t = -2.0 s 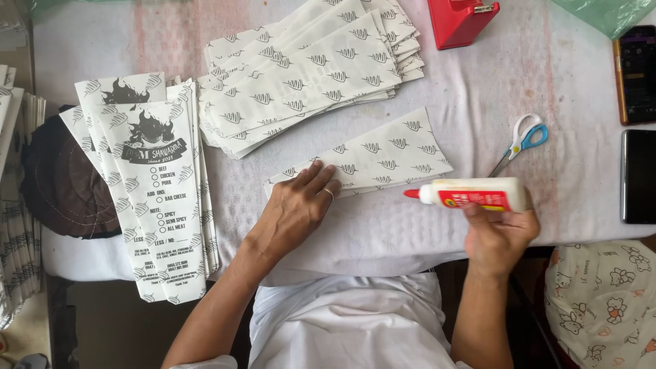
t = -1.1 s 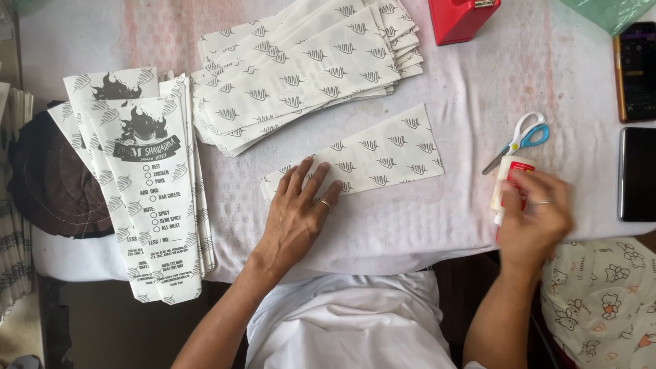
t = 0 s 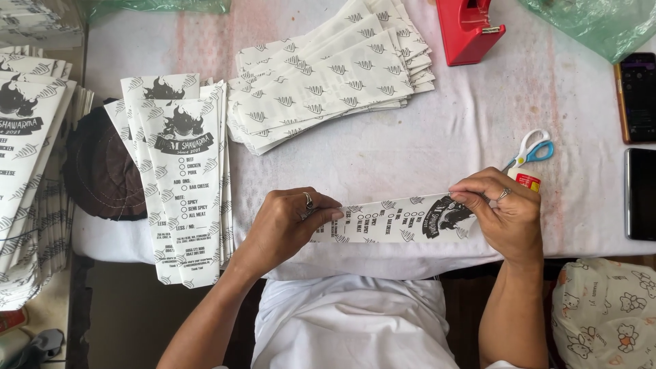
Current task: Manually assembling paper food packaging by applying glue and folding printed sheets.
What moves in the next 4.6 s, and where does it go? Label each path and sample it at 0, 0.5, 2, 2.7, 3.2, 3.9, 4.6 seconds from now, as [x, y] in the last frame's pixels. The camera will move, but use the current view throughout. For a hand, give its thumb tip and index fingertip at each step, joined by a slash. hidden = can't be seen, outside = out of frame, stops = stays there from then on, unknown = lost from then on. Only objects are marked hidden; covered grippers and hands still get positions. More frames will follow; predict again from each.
printed paper shawarma wrapper: [395, 220] [395, 210] [374, 193] [372, 193] [368, 195] [372, 192] [374, 193]
left hand: [339, 213]/[337, 214] [340, 199]/[339, 197] [328, 225]/[341, 216] [369, 206]/[375, 205] [305, 195]/[300, 169] [343, 212]/[344, 175] [374, 211]/[381, 178]
right hand: [452, 190]/[454, 189] [452, 186]/[455, 186] [398, 213]/[413, 213] [390, 222]/[403, 167] [391, 223]/[405, 167] [388, 208]/[401, 163] [388, 217]/[414, 162]

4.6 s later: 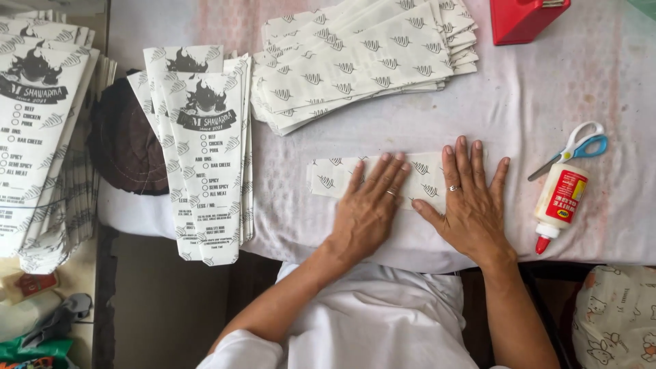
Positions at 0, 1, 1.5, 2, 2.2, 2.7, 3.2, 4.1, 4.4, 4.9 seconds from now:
left hand: [399, 199]/[409, 164] [331, 173]/[337, 141] [340, 188]/[361, 166] [348, 196]/[365, 169] [342, 194]/[361, 168] [344, 193]/[360, 166] [362, 198]/[364, 174] [331, 187]/[331, 157] [346, 193]/[362, 161] [367, 192]/[372, 159]
right hand: [413, 206]/[447, 148] [413, 207]/[447, 148] [421, 208]/[463, 148] [385, 200]/[372, 183] [381, 196]/[375, 177] [379, 197]/[377, 167] [377, 198]/[378, 167] [379, 200]/[381, 166] [377, 200]/[379, 166] [471, 177]/[506, 140]

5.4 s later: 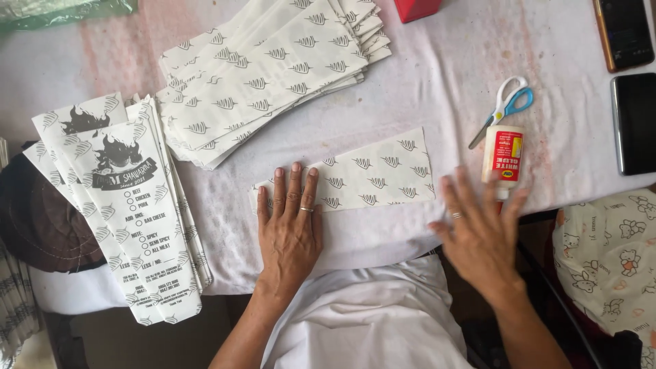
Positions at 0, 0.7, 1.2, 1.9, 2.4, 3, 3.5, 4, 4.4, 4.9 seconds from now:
white glue bottle with red nozzle: [503, 160] [531, 159] [502, 180] [460, 176] [506, 171] [387, 182] [347, 179] [507, 169] stops
printed paper shawarma wrapper: [346, 178] [351, 159] [355, 157] [352, 158] [357, 156] [353, 156] [355, 149] [347, 161] stops
left hand: [314, 206]/[313, 171] [337, 184]/[344, 176] [314, 172]/[329, 181] [332, 166]/[326, 168] [331, 150]/[321, 156] [333, 147]/[327, 147] [339, 153]/[331, 152] [337, 209]/[342, 190] [313, 222]/[325, 190] [338, 186]/[336, 155]
right hand: [429, 224]/[446, 179] [528, 168]/[550, 146] [509, 188]/[539, 168] [458, 182]/[488, 171] [505, 174]/[538, 168] [380, 192]/[406, 173] [352, 188]/[376, 159] [519, 159]/[564, 140] [384, 220]/[404, 163] [347, 178]/[343, 149]

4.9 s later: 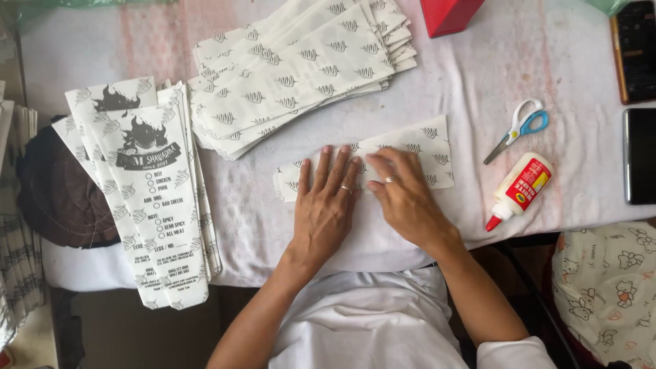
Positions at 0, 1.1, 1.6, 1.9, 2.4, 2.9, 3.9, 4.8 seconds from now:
white glue bottle with red nozzle: [521, 188] [521, 188] [528, 189] [499, 175] [511, 149] [499, 148] [518, 178] [523, 171]
printed paper shawarma wrapper: [367, 164] [163, 194] [160, 204] stops
printed paper shawarma wrapper: [300, 74] [370, 144] [366, 143] [372, 140] [372, 143] [371, 142] [364, 144] [366, 165]
left hand: [356, 190]/[357, 160] [154, 203]/[93, 197] [331, 180]/[332, 164] [328, 175]/[329, 171] [321, 152]/[319, 151] [320, 152]/[318, 155] [331, 173]/[340, 161] [377, 239]/[359, 182]
right hand: [367, 183]/[365, 155] [422, 165]/[390, 147] [515, 188]/[528, 181] [491, 179]/[519, 176] [500, 150]/[535, 143] [489, 152]/[521, 146] [530, 166]/[558, 154] [448, 143]/[458, 120]

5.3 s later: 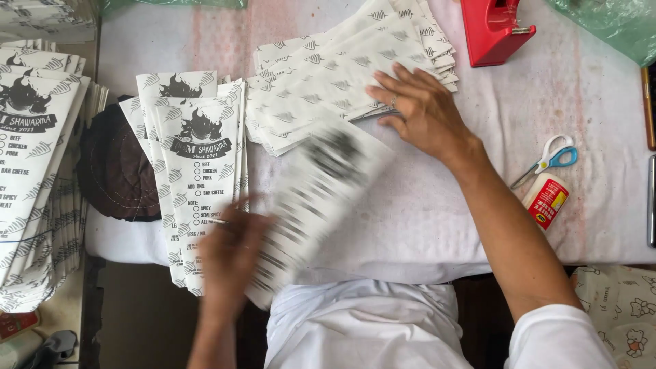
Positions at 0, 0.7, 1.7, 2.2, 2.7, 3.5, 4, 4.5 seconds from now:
white glue bottle with red nozzle: [544, 202] [535, 207] [455, 176] [560, 176] [478, 173] [557, 205] [550, 203] [550, 203]
printed paper shawarma wrapper: [305, 205] [205, 184] stops
printed paper shawarma wrapper: [343, 77] [409, 149] [412, 151] [414, 152] [406, 150] stops
left hand: [269, 221]/[257, 199] [373, 184]/[374, 166] [361, 163]/[359, 165] [355, 155]/[350, 159] [356, 149]/[349, 157] [366, 186]/[371, 184] [374, 187]/[375, 187] [370, 194]/[375, 187]
right hand: [381, 121]/[369, 90] [528, 204]/[574, 195] [444, 185]/[476, 172] [558, 177]/[590, 182] [474, 176]/[508, 173] [563, 200]/[572, 196] [457, 173]/[453, 173] [456, 172]/[451, 171]

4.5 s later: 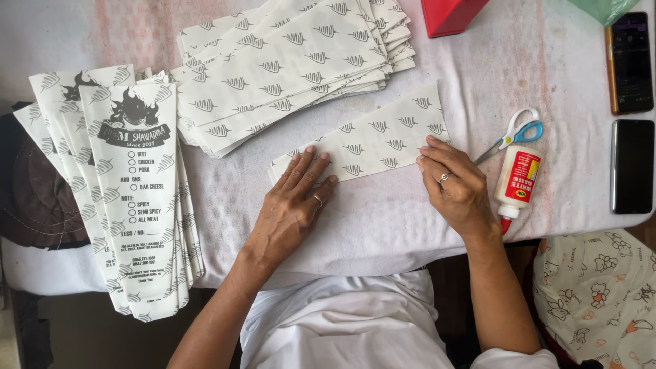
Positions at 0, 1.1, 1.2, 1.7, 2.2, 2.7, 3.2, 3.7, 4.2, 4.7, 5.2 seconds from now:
white glue bottle with red nozzle: [517, 181] [517, 181] [517, 181] [517, 181] [517, 181] [517, 181] [514, 186] [515, 171] [457, 159] [451, 153] [499, 148]
printed paper shawarma wrapper: [365, 141] [363, 147] [361, 147] [363, 145] [347, 234] [140, 198] stops
printed paper shawarma wrapper: [287, 66] [287, 66] [287, 66] [287, 66] [291, 66] [347, 141] [356, 138] [350, 135] [358, 135] stops
left hand: [332, 189]/[336, 182] [315, 172]/[316, 145] [285, 186]/[284, 161] [358, 209]/[346, 163] [315, 272]/[310, 270] [176, 198]/[178, 180] [318, 177]/[316, 164] [314, 163]/[308, 174] [309, 163]/[304, 160] [303, 143]/[297, 150] [306, 137]/[292, 150]
right hand: [421, 158]/[416, 157] [390, 168]/[408, 96] [388, 166]/[410, 95] [368, 235]/[392, 162] [371, 92]/[363, 63] [392, 160]/[382, 144] [503, 195]/[548, 173] [509, 180]/[530, 169] [454, 168]/[490, 150] [441, 162]/[475, 146] [495, 151]/[521, 151]

